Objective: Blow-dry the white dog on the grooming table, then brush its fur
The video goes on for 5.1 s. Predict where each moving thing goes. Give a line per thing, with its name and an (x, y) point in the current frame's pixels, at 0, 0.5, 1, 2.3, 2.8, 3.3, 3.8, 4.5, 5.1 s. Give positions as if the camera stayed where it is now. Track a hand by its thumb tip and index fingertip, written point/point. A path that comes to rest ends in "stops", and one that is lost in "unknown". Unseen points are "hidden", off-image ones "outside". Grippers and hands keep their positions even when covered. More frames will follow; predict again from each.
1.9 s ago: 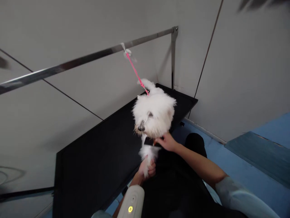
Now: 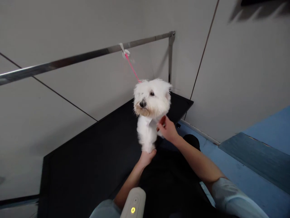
slicker brush with wooden handle: (157, 124) (155, 130) (153, 137) (157, 143) (151, 154) (147, 147) (160, 131) (148, 146) (152, 152)
fluffy white dog: (152, 109) (153, 110) hidden (149, 108) (147, 107) (143, 113) (138, 120) (140, 118) (141, 117)

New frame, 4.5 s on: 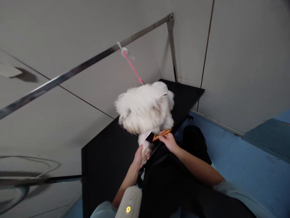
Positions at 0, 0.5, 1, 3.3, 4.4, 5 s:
slicker brush with wooden handle: (156, 137) (161, 142) (161, 145) (163, 136) (152, 139) (158, 143)
left hand: (144, 142)/(145, 150) (148, 139)/(152, 149) (147, 140)/(154, 149) (148, 135)/(150, 137) (144, 139)/(143, 151) (145, 138)/(145, 150)
right hand: (161, 132)/(163, 132) (166, 138)/(169, 138) (165, 139)/(167, 139) (159, 142)/(160, 141) (151, 142)/(151, 143) (153, 142)/(152, 144)

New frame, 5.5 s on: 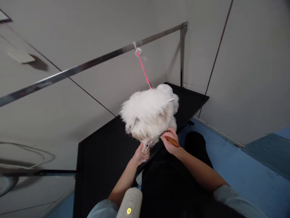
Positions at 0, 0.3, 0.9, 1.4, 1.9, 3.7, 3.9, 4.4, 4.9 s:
slicker brush with wooden handle: (169, 139) (160, 141) (156, 141) (158, 141) (156, 143) (161, 146) (163, 146) (163, 150) (160, 148)
left hand: (145, 141)/(150, 147) (145, 144)/(149, 151) (145, 144)/(146, 154) (145, 144)/(144, 154) (146, 144)/(145, 155) (148, 143)/(149, 151) (149, 143)/(151, 150) unknown
right hand: (158, 139)/(157, 140) (156, 141)/(155, 142) (153, 142)/(153, 144) (152, 143)/(152, 145) (153, 143)/(154, 145) (159, 146)/(162, 146) (160, 146)/(163, 145) (164, 147)/(167, 147) (160, 146)/(161, 146)

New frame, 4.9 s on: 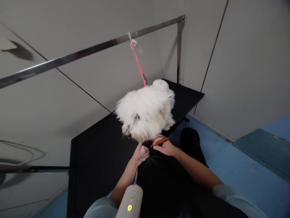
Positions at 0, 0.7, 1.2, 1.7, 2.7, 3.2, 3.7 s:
slicker brush with wooden handle: (155, 144) (163, 138) (159, 136) (162, 134) (167, 137) (156, 143) (154, 142)
fluffy white dog: (147, 112) (146, 113) (144, 115) (143, 115) (149, 115) (156, 114) (160, 111)
right hand: (154, 142)/(156, 141) (150, 138)/(150, 140) (149, 140)/(150, 141) (152, 137)/(153, 137) (155, 142)/(156, 141) stops

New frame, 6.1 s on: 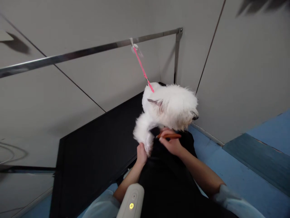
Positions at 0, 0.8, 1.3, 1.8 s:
slicker brush with wooden handle: (162, 134) (158, 136) (155, 127) (155, 131)
fluffy white dog: (161, 112) (158, 111) (148, 111) (144, 107)
left hand: (143, 139)/(147, 145) (154, 145)/(150, 143) (156, 147)/(155, 144) (149, 138)/(148, 142)
right hand: (158, 137)/(158, 138) (158, 136)/(158, 136) (156, 128)/(155, 128) (157, 131)/(158, 129)

